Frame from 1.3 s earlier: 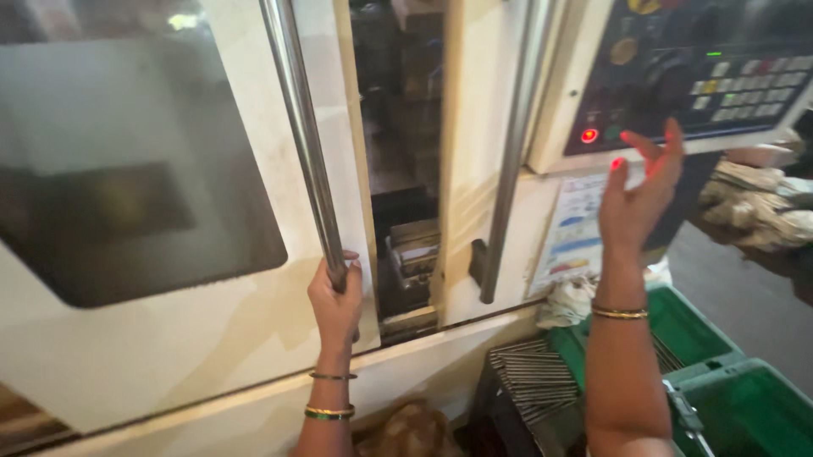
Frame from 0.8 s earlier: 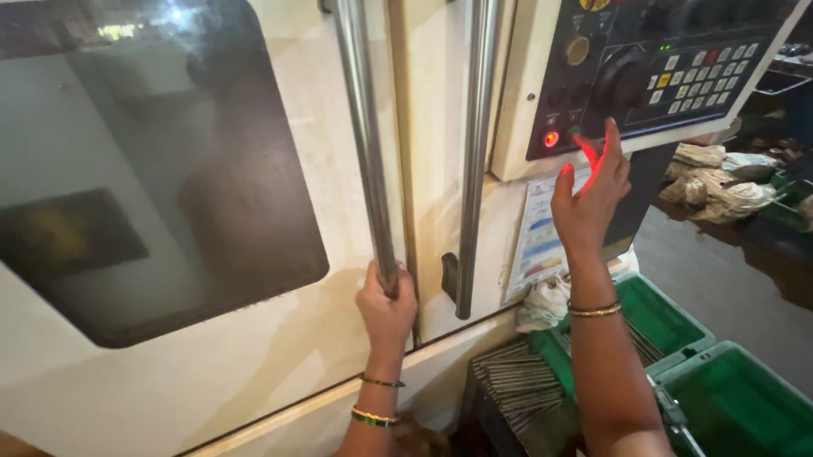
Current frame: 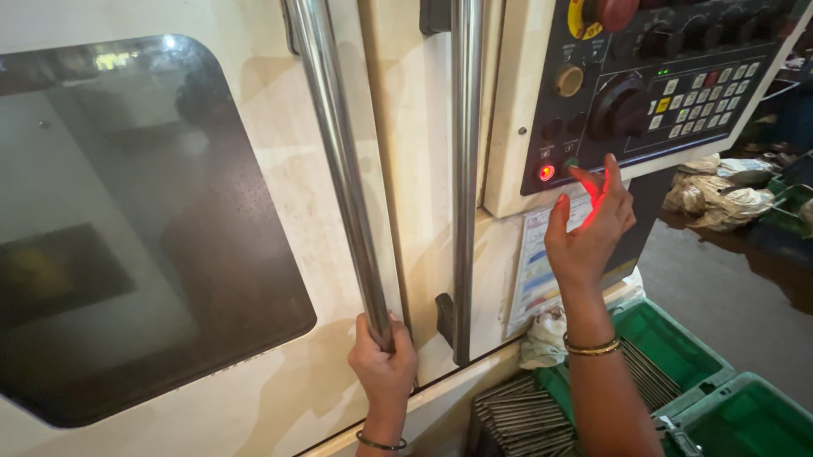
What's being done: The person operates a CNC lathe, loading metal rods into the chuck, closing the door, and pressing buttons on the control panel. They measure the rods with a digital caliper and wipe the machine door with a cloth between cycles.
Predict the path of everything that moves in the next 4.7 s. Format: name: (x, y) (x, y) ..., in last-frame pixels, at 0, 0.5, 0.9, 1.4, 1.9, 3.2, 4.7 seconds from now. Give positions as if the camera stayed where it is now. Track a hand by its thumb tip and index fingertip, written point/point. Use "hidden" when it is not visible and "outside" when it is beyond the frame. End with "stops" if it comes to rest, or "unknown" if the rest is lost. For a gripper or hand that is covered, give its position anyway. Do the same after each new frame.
cream sliding lathe door with window and steel handle: (216, 254) (214, 255) (217, 261) (250, 286) (245, 278) (229, 265) (222, 292)
left hand: (393, 314)/(391, 328) (394, 318)/(389, 326) (405, 325)/(368, 299) (398, 336)/(375, 318) (401, 338)/(368, 314) (405, 337)/(374, 309) outside
right hand: (562, 199)/(610, 157) (523, 239)/(543, 209) (329, 293)/(351, 246) (318, 300)/(325, 290) (318, 303)/(323, 289) (326, 300)/(331, 287) (339, 334)/(339, 315)

